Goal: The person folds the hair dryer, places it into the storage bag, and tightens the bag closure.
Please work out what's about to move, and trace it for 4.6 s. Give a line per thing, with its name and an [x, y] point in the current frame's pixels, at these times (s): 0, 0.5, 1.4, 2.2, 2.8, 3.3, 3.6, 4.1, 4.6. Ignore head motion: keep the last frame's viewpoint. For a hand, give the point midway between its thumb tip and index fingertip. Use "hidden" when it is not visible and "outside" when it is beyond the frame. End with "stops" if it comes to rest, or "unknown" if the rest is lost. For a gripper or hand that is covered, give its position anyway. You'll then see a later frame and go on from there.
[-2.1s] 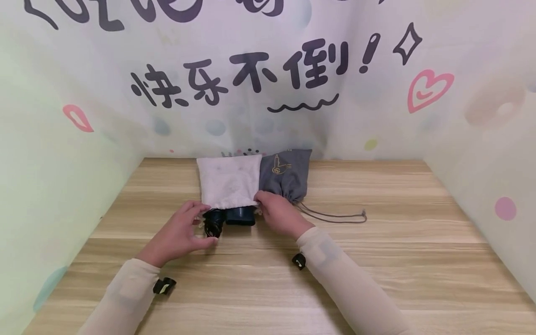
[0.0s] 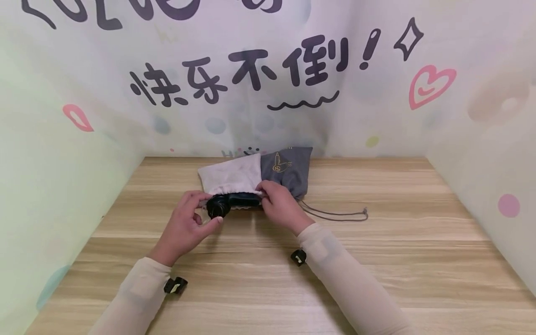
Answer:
dark folded hair dryer with cord: [234, 201] [236, 198] [237, 200] [237, 201] [237, 205] [234, 196] [235, 196] [236, 205] [240, 224]
left hand: [217, 209] [220, 206] [221, 206] [221, 210] [221, 214] [218, 204] [218, 204] [218, 215] [211, 226]
right hand: [259, 194] [259, 190] [252, 197] [251, 199] [254, 207] [257, 193] [257, 192] [257, 199] [259, 206]

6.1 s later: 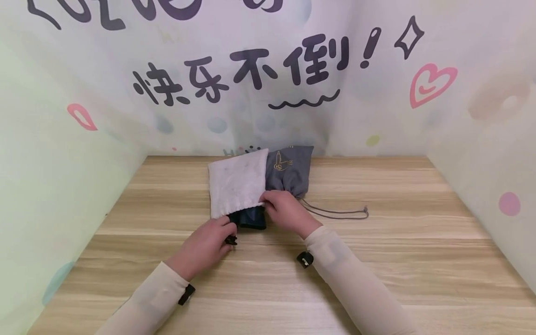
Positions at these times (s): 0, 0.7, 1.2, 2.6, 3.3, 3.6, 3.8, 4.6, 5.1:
dark folded hair dryer with cord: [246, 219] [244, 212] [244, 208] [244, 201] [244, 203] [241, 211] [239, 214] stops
left hand: [233, 243] [228, 234] [227, 231] [224, 222] [232, 213] [231, 212] [226, 218] [219, 225] [220, 225]

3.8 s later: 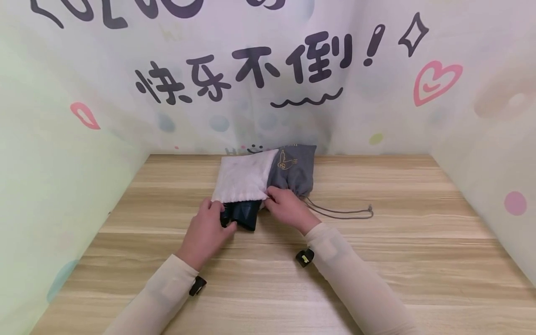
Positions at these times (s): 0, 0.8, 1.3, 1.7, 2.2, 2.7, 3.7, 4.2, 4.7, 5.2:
dark folded hair dryer with cord: [241, 213] [240, 215] [237, 214] [239, 205] [239, 209] [236, 215] [236, 217] [236, 218] [235, 220] [230, 218]
right hand: [264, 200] [263, 201] [263, 202] [260, 203] [260, 207] [263, 209] [252, 208] [250, 203] [248, 203] [252, 208]

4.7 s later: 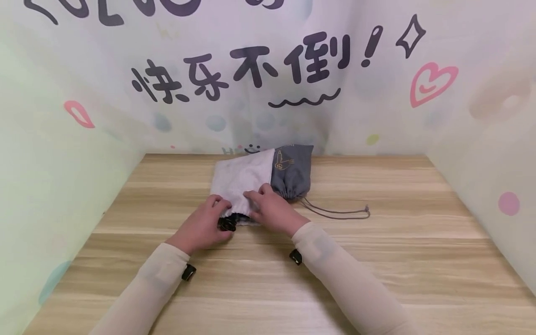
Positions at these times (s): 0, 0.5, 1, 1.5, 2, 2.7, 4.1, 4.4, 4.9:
dark folded hair dryer with cord: [232, 221] [227, 218] [229, 215] [230, 212] [232, 208] hidden hidden hidden hidden
left hand: [231, 219] [228, 214] [222, 207] [218, 207] [213, 200] [207, 227] [174, 221] stops
right hand: [246, 203] [250, 208] [253, 204] [262, 214] [264, 202] [270, 212] [298, 209] [305, 209] [307, 207]

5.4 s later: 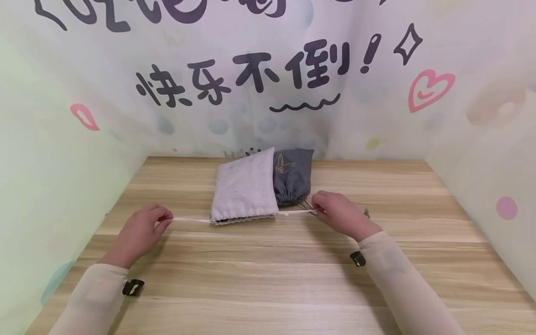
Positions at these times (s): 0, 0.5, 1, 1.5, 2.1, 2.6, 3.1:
left hand: [171, 221] [185, 224] [188, 226] [192, 227] [189, 240] [170, 236] [158, 229]
right hand: [316, 211] [313, 210] [312, 213] [307, 214] [311, 218] [317, 215] [328, 209]

